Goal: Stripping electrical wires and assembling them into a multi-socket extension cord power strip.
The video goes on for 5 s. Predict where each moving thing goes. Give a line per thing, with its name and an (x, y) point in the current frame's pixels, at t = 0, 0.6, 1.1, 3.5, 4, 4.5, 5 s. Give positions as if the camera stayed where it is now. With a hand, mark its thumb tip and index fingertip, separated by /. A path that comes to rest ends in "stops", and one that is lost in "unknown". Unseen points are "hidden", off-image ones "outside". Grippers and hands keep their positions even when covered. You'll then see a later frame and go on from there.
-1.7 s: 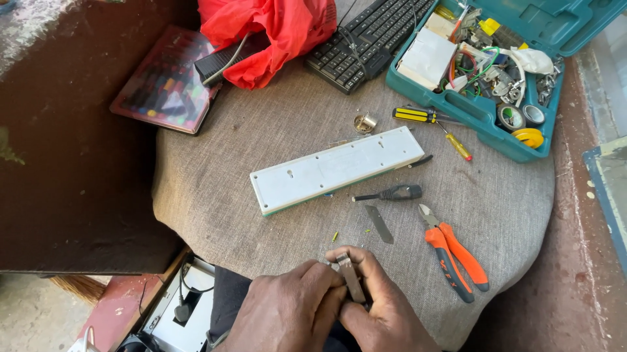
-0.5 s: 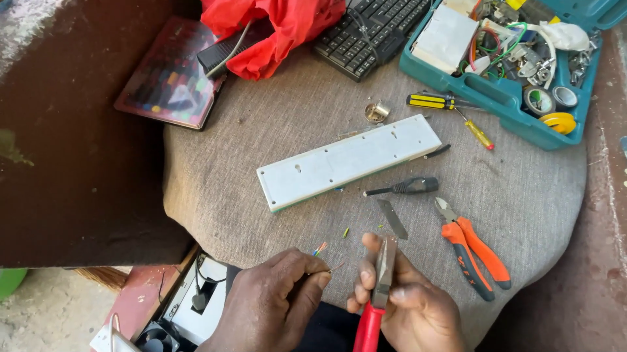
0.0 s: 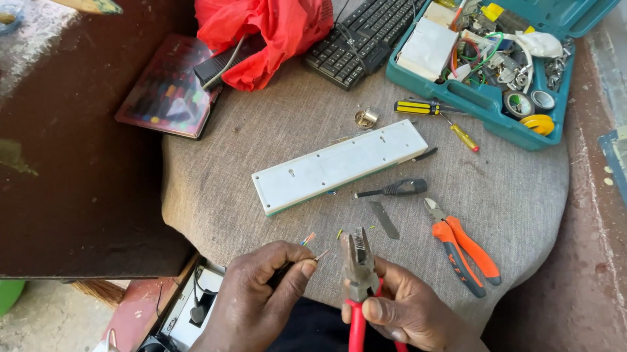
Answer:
red-handled combination pliers: (364, 298) (346, 305) (349, 300) hidden hidden (535, 271) (488, 197)
black cable with stripped wires: (306, 254) (301, 264) (313, 263) hidden hidden (273, 261) (334, 233)
left hand: (311, 262)/(313, 267) (322, 271)/(327, 277) (319, 283)/(327, 286) unknown
right hand: (367, 305)/(346, 283) (361, 320)/(318, 282) (324, 312)/(329, 291) unknown

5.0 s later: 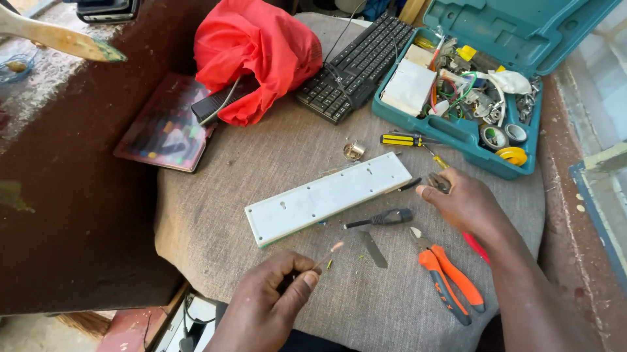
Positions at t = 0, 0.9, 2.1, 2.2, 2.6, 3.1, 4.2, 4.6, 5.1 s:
black cable with stripped wires: (319, 266) (337, 282) (336, 286) (338, 287) (344, 287) (352, 293) (346, 299) (347, 307) (348, 325)
left hand: (311, 274)/(314, 278) (336, 283)/(336, 275) (337, 282)/(341, 264) (341, 281)/(340, 273) (332, 271)/(332, 269) (300, 264)/(304, 250) (296, 249)/(294, 249) (357, 246)/(359, 239) (350, 258)/(366, 249)
right hand: (418, 187)/(431, 184) (350, 278)/(342, 275) (355, 280)/(352, 256) (349, 281)/(343, 252) (353, 272)/(348, 266) (359, 267)/(354, 266) (346, 271)/(341, 276) (340, 273)/(335, 281) (353, 280)/(329, 288)

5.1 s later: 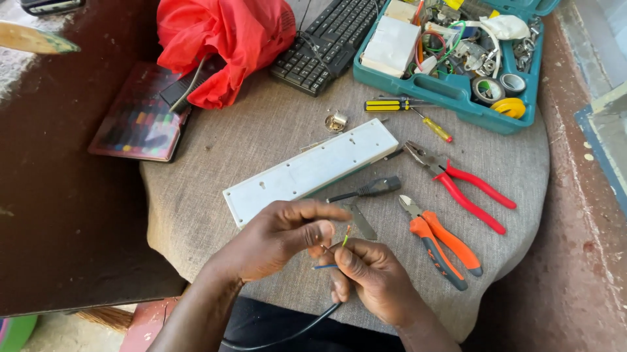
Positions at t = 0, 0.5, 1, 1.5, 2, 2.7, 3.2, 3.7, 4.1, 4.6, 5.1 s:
black cable with stripped wires: (335, 298) (331, 295) (213, 290) (161, 321) hidden hidden hidden hidden hidden hidden hidden
black-handled screwdriver: (372, 188) (372, 188) (372, 188) (372, 188) (372, 188) (370, 185) (349, 84) (260, 107) stops
orange-handled wire cutters: (438, 240) (438, 240) (438, 240) (438, 240) (438, 240) (438, 240) (438, 240) (438, 240) (435, 228) (441, 163) (449, 165)
left hand: (330, 229)/(350, 219) (312, 226)/(307, 247) (161, 331)/(199, 312) (128, 339)/(142, 337) (173, 260)/(177, 251) (273, 213)/(260, 175) (276, 219)/(262, 177) (274, 219)/(264, 181) (271, 223)/(261, 179) (271, 220)/(262, 177) (273, 192)/(259, 172)
right hand: (340, 252)/(318, 262) (332, 267)/(316, 268) (257, 252)/(251, 250) (267, 250)/(263, 237) (396, 186)/(400, 174) (382, 193)/(373, 176) (354, 94)/(343, 80) (307, 103)/(302, 82) (418, 236)/(429, 200) (430, 168)/(436, 141) (418, 155)/(418, 147)

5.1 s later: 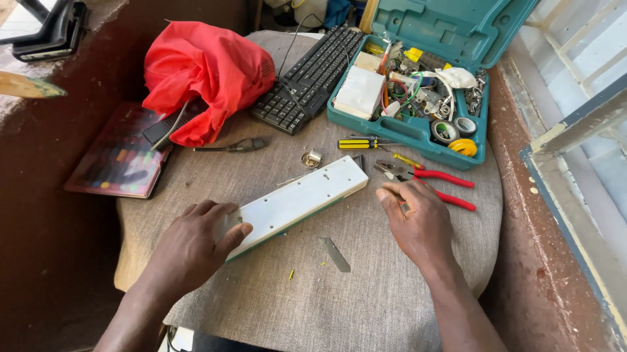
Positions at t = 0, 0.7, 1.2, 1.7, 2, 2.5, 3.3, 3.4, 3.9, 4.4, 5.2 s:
white and teal power strip: (286, 206) (286, 211) (306, 223) (312, 239) (317, 247) (317, 245) (317, 245) (318, 245) (316, 247) (313, 247) (302, 247)
small white power strip cover: hidden hidden (373, 194) (375, 223) (383, 239) (383, 235) (385, 236) (385, 237) (396, 233) (411, 212) (357, 194)
left hand: (247, 229)/(234, 208) (263, 233)/(235, 218) (263, 260)/(262, 236) (279, 276)/(269, 252) (276, 271)/(273, 254) (280, 276)/(281, 232) (280, 275)/(286, 230) (280, 275)/(286, 230) (277, 276)/(286, 232) (273, 276)/(283, 232) (260, 277)/(273, 231)
right hand: (381, 192)/(382, 184) (345, 178)/(356, 162) (368, 207)/(373, 185) (379, 256)/(390, 229) (388, 265)/(396, 246) (388, 264)/(399, 229) (385, 265)/(392, 211) (386, 265)/(390, 213) (401, 260)/(395, 215) (438, 222)/(408, 206) (372, 181)/(364, 196)

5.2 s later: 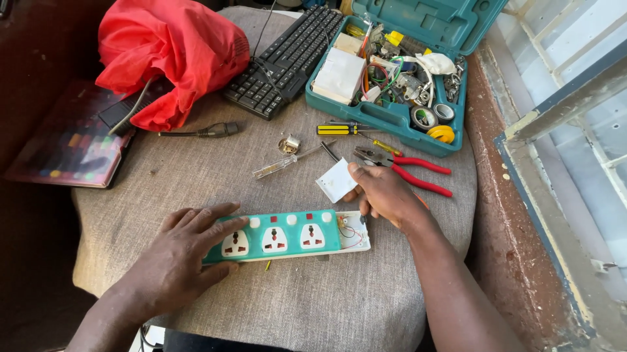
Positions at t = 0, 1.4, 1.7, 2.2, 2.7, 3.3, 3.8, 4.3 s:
white and teal power strip: (280, 237) (283, 235) (283, 235) (283, 235) (283, 233) (283, 232) (283, 227) (282, 223)
left hand: (235, 269)/(249, 221) (238, 264)/(250, 222) (238, 263)/(252, 223) (238, 262)/(251, 222) (241, 261)/(253, 223) (241, 245)/(252, 218) (243, 231)/(253, 212) (240, 221)/(251, 208)
right hand: (352, 168)/(344, 184) (349, 259)/(355, 209) (348, 259)/(355, 209) (348, 260)/(355, 209) (348, 259)/(353, 209) (348, 251)/(356, 204) (351, 246)/(357, 204) (352, 244)/(357, 204)

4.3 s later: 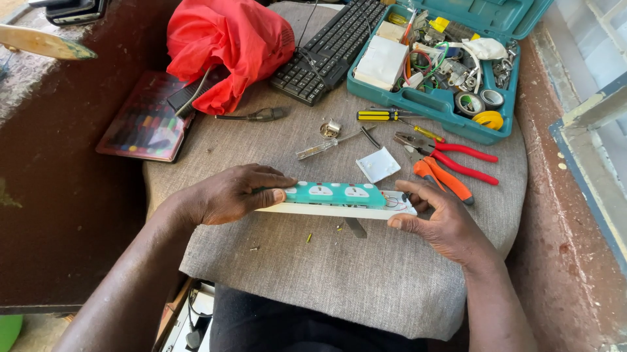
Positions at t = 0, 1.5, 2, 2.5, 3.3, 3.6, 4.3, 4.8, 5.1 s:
white and teal power strip: (325, 198) (321, 207) (319, 210) (323, 196) (321, 190) (320, 177) (302, 162) stops
clear-handled tester screwdriver: (325, 146) (325, 146) (307, 148) (413, 131) (370, 231) (368, 232) (341, 237) (339, 236) (335, 235)
left hand: (290, 190)/(297, 183) (286, 231)/(293, 193) (293, 235)/(291, 201) (295, 220)/(298, 193) (284, 216)/(294, 190) (285, 207)/(288, 191) (282, 198)/(278, 166) stops
right hand: (392, 223)/(398, 186) (389, 199)/(391, 180) (320, 149)/(313, 146) (408, 131)/(427, 67) (408, 235)/(414, 236) (411, 247)/(396, 233) (355, 262)/(350, 241) (361, 262)/(344, 238) (351, 264)/(341, 235)

